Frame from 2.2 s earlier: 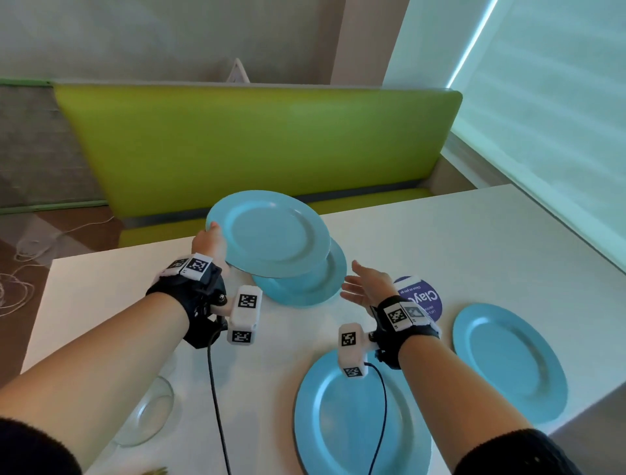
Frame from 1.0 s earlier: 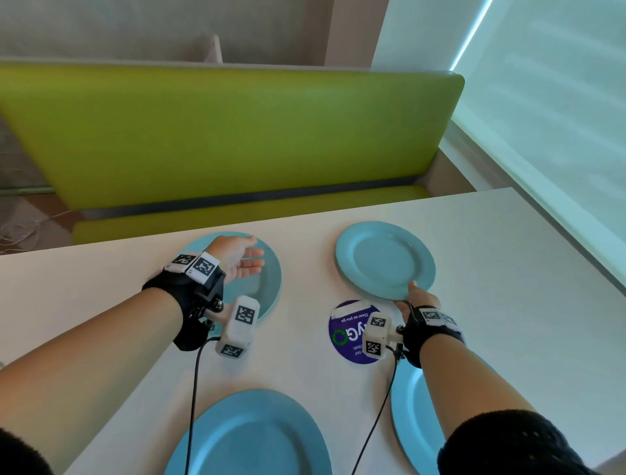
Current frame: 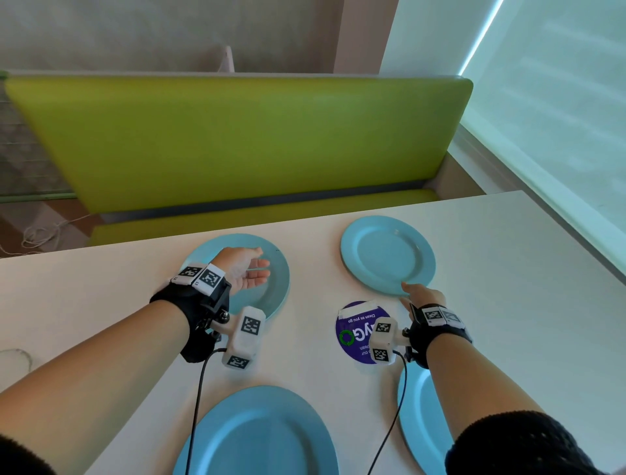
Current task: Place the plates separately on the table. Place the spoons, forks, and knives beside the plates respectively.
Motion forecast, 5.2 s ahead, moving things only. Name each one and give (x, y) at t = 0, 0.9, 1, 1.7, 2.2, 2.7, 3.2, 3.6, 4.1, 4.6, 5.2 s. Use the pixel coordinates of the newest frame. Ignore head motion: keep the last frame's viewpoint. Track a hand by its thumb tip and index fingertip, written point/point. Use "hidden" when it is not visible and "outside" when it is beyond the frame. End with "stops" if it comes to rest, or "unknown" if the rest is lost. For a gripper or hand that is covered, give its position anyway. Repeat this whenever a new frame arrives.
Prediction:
bunch of gold forks and spoons: hidden hidden outside outside outside outside outside (215, 445) (240, 425) (243, 409) (299, 421)
gold spoon: hidden hidden hidden hidden hidden hidden outside (349, 454) (338, 439) (334, 432) (345, 460)
left hand: (262, 250)/(262, 253) outside outside outside outside outside (247, 457)/(239, 465) (251, 407)/(246, 413) (271, 399)/(266, 400) (273, 392)/(268, 389) (325, 409)/(327, 405)
right hand: (401, 284)/(406, 292) outside outside outside outside outside (319, 474)/outside (341, 453)/(346, 451) (339, 441)/(338, 441) (341, 444)/(337, 446) (325, 389)/(313, 407)

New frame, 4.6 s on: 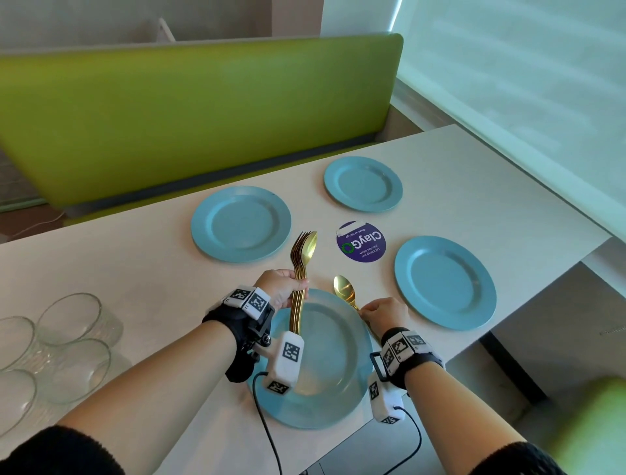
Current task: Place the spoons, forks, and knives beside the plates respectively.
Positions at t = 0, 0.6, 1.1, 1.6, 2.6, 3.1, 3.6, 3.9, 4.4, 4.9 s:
bunch of gold forks and spoons: (299, 279) (343, 271) (395, 230) (396, 215) (407, 216) (406, 220) (405, 234) (374, 247) (360, 217) (370, 173)
gold spoon: (357, 308) (360, 320) stops
gold spoon: hidden hidden (407, 237) (470, 249) (460, 255) (461, 255) (468, 256) stops
left hand: (308, 284)/(304, 281) (353, 277)/(354, 275) (395, 241)/(394, 239) (387, 228)/(386, 226) (397, 230)/(398, 229) (398, 235)/(397, 233) (403, 246)/(402, 245) (377, 260)/(375, 259) (361, 231)/(363, 232) (370, 196)/(367, 194)
right hand: (364, 314)/(361, 317) (351, 261)/(344, 277) (411, 227)/(413, 231) (478, 239)/(475, 246) (479, 250)/(469, 255) (472, 243)/(469, 244) (401, 231)/(398, 235) (374, 256)/(369, 253) (367, 223)/(369, 235) (374, 199)/(368, 198)

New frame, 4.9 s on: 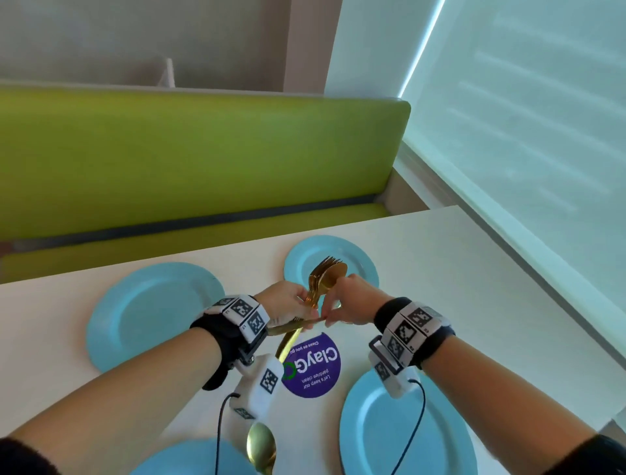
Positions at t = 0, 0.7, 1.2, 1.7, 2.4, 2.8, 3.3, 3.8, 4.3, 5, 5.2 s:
bunch of gold forks and spoons: (307, 304) (270, 266) (277, 266) (278, 270) (220, 343) (162, 337) (147, 300) (152, 298) (153, 298) (163, 300) (172, 303)
gold spoon: (301, 324) (384, 265) (375, 263) (373, 258) (376, 267) stops
gold spoon: hidden hidden hidden hidden hidden (215, 363) (244, 301) (230, 302) (228, 299) (230, 305) (230, 305)
left hand: (318, 316)/(314, 313) (280, 271)/(275, 270) (284, 270)/(281, 268) (283, 278)/(285, 272) (230, 364)/(235, 363) (180, 349)/(175, 349) (161, 303)/(159, 300) (162, 299)/(163, 296) (162, 302)/(166, 296) (170, 304)/(170, 301) (183, 310)/(184, 311)
right hand: (324, 319)/(320, 314) (385, 268)/(395, 274) (379, 269)/(384, 275) (371, 253)/(373, 260) (236, 351)/(232, 348) (229, 357)/(225, 357) (247, 296)/(258, 305) (232, 300)/(240, 308) (238, 302)/(243, 302) (196, 280)/(199, 276) (186, 296)/(186, 293)

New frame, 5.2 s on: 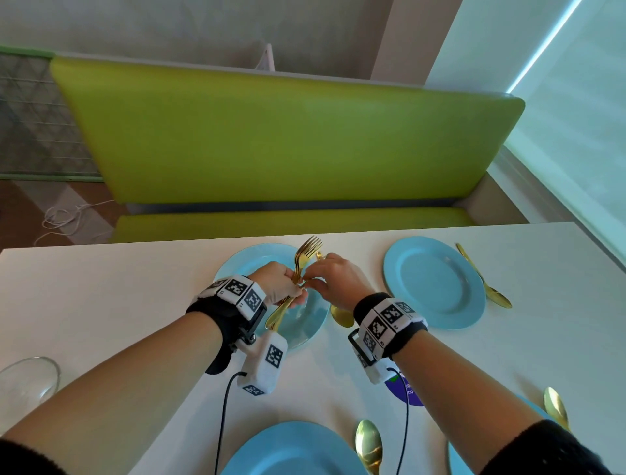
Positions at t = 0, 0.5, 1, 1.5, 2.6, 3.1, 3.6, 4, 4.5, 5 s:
bunch of gold forks and spoons: (292, 284) (294, 273) (296, 272) (296, 273) (236, 333) (132, 343) (99, 298) (120, 288) (127, 282) (125, 288)
gold fork: hidden (348, 288) (377, 292) (379, 285) stops
gold fork: hidden hidden hidden hidden hidden (169, 357) (208, 330) (200, 330) (195, 305) (204, 302)
left hand: (300, 293)/(304, 294) (308, 278)/(308, 275) (304, 268)/(306, 264) (303, 272)/(304, 267) (245, 359)/(245, 367) (149, 341)/(148, 359) (95, 299)/(115, 300) (115, 287)/(133, 279) (120, 282)/(137, 273) (121, 288)/(136, 279)
right hand: (305, 279)/(301, 276) (357, 281)/(352, 287) (378, 294)/(388, 295) (379, 292)/(385, 296) (251, 339)/(247, 331) (165, 363)/(170, 357) (194, 338)/(218, 338) (192, 340)/(206, 339) (194, 311)/(203, 315) (196, 305)/(215, 308)

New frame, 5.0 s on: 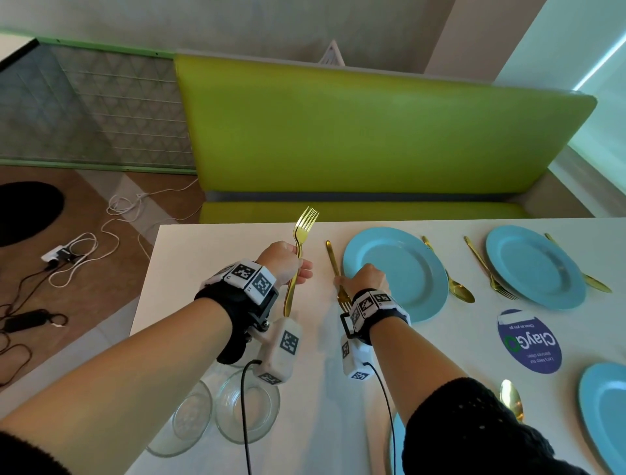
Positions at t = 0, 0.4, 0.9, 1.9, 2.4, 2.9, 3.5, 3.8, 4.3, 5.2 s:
bunch of gold forks and spoons: (296, 260) (316, 275) (384, 319) hidden hidden hidden hidden hidden hidden hidden
gold fork: hidden hidden hidden (595, 458) (576, 452) (578, 437) (580, 435) (582, 439) (587, 447) (587, 447)
gold fork: hidden hidden hidden (468, 387) (477, 385) (475, 387) (488, 390) (498, 403) (471, 439) outside
left hand: (298, 259)/(301, 252) (315, 276)/(320, 268) (395, 324)/(391, 309) (477, 398)/(469, 377) (489, 397)/(478, 376) (484, 396)/(474, 376) (496, 401)/(488, 381) (505, 404)/(508, 400) (483, 430)/(483, 432) outside
right hand: (339, 278)/(355, 282) (348, 261)/(359, 291) (393, 311)/(388, 323) (584, 449)/(584, 448) (574, 448)/(570, 446) (572, 431)/(586, 435) (573, 429)/(589, 432) (555, 399)/(552, 402) (470, 436)/(467, 441) outside

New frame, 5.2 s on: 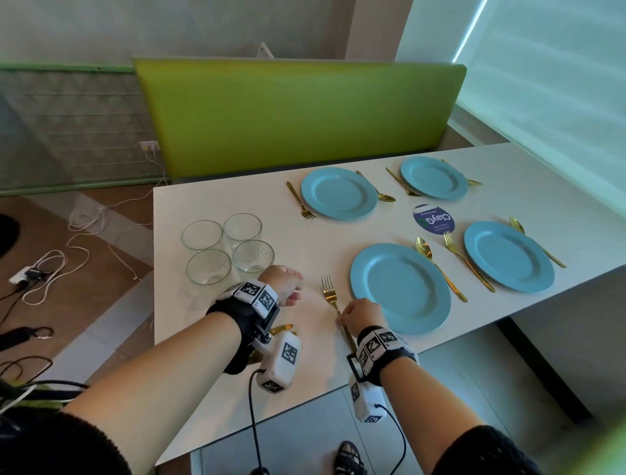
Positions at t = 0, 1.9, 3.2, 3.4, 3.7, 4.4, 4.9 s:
gold fork: (338, 312) (345, 291) stops
bunch of gold knives: (277, 331) (277, 331) (294, 306) (301, 304) (307, 306) (293, 290) (293, 289)
left hand: (300, 283)/(304, 280) (245, 351)/(240, 344) (298, 316)/(302, 316) (305, 314)/(303, 308) (310, 314)/(312, 312) (298, 300)/(296, 299) (299, 298)/(296, 296)
right hand: (335, 320)/(340, 320) (337, 318)/(354, 311) (295, 321)/(301, 320) (300, 322)/(308, 316) (306, 325)/(313, 319) (341, 319)/(333, 324) (348, 310)/(346, 311)

